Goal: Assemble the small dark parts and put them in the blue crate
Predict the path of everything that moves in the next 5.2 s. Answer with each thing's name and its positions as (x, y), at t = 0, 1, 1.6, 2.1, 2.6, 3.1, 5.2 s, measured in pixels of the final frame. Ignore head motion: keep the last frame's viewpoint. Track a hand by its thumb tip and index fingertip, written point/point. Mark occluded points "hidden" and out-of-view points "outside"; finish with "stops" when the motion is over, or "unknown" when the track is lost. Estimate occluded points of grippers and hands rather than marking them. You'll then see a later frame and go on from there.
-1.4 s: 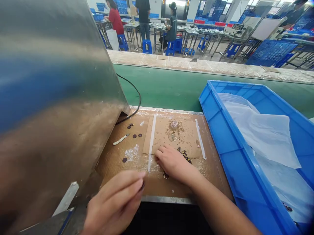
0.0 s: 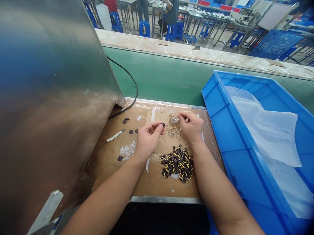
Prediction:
small dark and yellow part: (179, 116) (176, 130) (175, 129) (176, 129) (173, 129) (170, 130) hidden
left hand: (163, 125)/(163, 124) (168, 131)/(168, 127) (168, 131)/(165, 130) (164, 128)/(163, 127) (165, 129)/(162, 127) (166, 129)/(164, 128) unknown
right hand: (180, 116)/(178, 115) (180, 129)/(180, 129) (179, 129)/(178, 128) (177, 130)/(177, 128) (175, 133)/(175, 128) (173, 135)/(171, 130) outside

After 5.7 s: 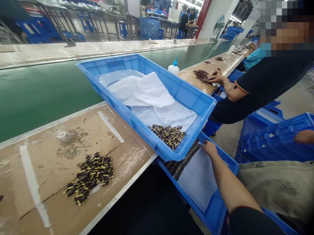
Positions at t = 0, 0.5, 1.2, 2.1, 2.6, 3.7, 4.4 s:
dark round disc base: hidden (21, 214) (13, 160) (21, 159) (23, 159) (22, 159) (26, 157)
small dark and yellow part: hidden hidden hidden hidden (55, 131) (63, 129) (57, 134)
right hand: (204, 146)/(203, 145) (120, 196)/(120, 196) (76, 143)/(80, 144) (72, 126)/(71, 125) (56, 129)/(55, 128) (62, 127)/(63, 127) (57, 131)/(54, 132)

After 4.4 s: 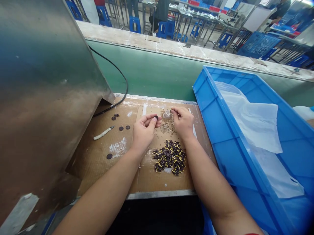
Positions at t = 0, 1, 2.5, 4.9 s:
dark round disc base: (156, 117) (163, 120) (161, 119) hidden
small dark and yellow part: (171, 112) (169, 120) (164, 121) hidden
left hand: (157, 118)/(157, 115) (164, 122)/(162, 119) (162, 120)/(158, 119) unknown
right hand: (174, 111)/(170, 109) (172, 118)/(173, 119) (167, 124)/(165, 120) (271, 227)/(271, 230)

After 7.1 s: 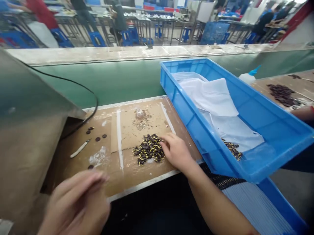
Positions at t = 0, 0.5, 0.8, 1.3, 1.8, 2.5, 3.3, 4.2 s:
dark round disc base: hidden (120, 116) (118, 117) (123, 117) (124, 117) (124, 118) (127, 117) (120, 118)
small dark and yellow part: hidden hidden hidden (140, 106) (138, 108) (137, 108) (131, 115) (124, 116)
right hand: (163, 143)/(158, 140) (156, 131)/(150, 133) (156, 130)/(152, 133) (141, 106)/(140, 104) (139, 107)/(137, 107) (139, 107)/(137, 107) (132, 114)/(134, 113) (127, 119)/(126, 115)

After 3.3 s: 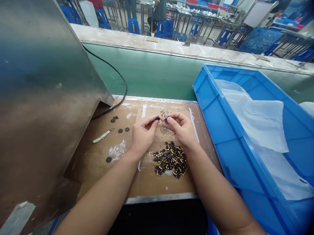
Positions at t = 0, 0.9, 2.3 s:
left hand: (160, 122)/(159, 116) (152, 118)/(152, 119) (154, 120)/(157, 115)
right hand: (168, 119)/(169, 118) (163, 124)/(162, 119) (168, 123)/(165, 118)

